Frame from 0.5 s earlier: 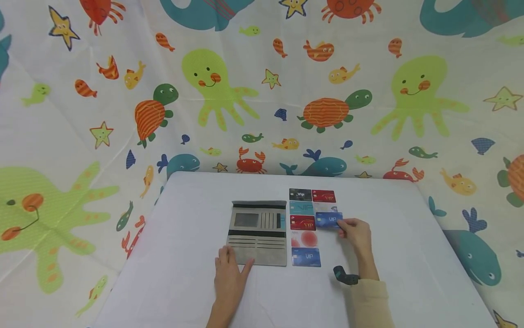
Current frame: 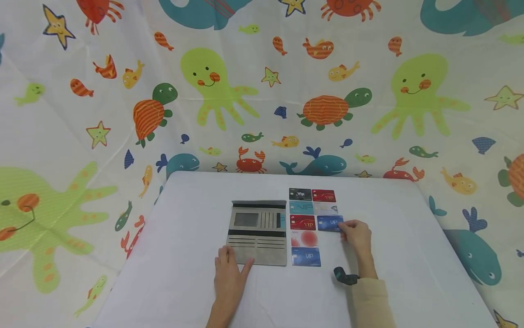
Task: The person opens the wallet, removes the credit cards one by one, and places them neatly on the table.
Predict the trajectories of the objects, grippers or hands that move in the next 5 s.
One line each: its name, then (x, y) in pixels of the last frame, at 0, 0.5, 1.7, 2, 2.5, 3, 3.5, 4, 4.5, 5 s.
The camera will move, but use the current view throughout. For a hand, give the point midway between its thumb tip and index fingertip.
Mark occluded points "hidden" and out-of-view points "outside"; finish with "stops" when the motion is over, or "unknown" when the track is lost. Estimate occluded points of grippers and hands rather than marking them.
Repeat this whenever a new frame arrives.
right hand: (338, 227) (337, 227) (321, 219) (307, 217) (291, 216) (277, 217) (271, 218) (271, 220) (274, 217) (276, 217)

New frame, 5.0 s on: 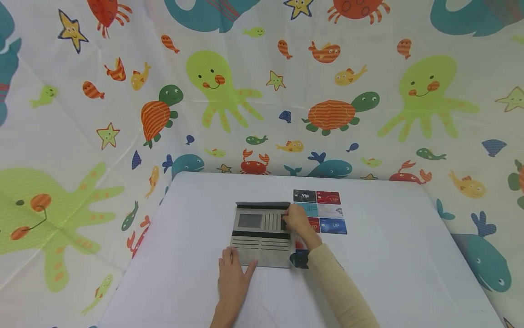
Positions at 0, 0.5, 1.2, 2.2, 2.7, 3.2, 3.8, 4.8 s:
plain black chip card: (283, 221) (285, 221) (288, 222) (290, 222) (289, 222) (291, 222) (297, 221) (313, 220)
right hand: (280, 218) (282, 218) (287, 220) (288, 221) (289, 223) (292, 224) (301, 219) (319, 221)

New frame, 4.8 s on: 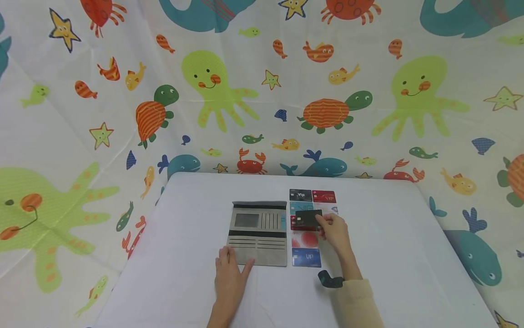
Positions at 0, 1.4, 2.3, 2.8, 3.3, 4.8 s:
plain black chip card: (309, 219) (333, 237) stops
right hand: (315, 219) (341, 242) (340, 245) (340, 246) (340, 246) (300, 220)

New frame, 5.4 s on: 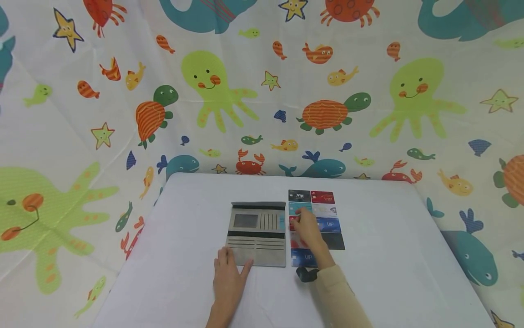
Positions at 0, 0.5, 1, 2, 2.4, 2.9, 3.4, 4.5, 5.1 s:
turquoise card: (282, 222) (282, 222) (282, 222) (283, 220) (283, 220) (286, 220) (288, 220) (292, 220) (296, 219)
right hand: (288, 217) (282, 219) (277, 219) (278, 219) (279, 218) (284, 218) (289, 221) (296, 219) (302, 218)

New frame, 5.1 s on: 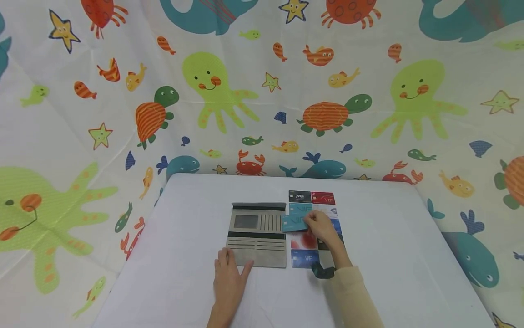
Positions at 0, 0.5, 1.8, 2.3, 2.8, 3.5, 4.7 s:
turquoise card: (295, 222) (301, 226) (332, 250) (336, 259) stops
right hand: (301, 221) (309, 225) (341, 253) (346, 260) (344, 262) (345, 263) (350, 252)

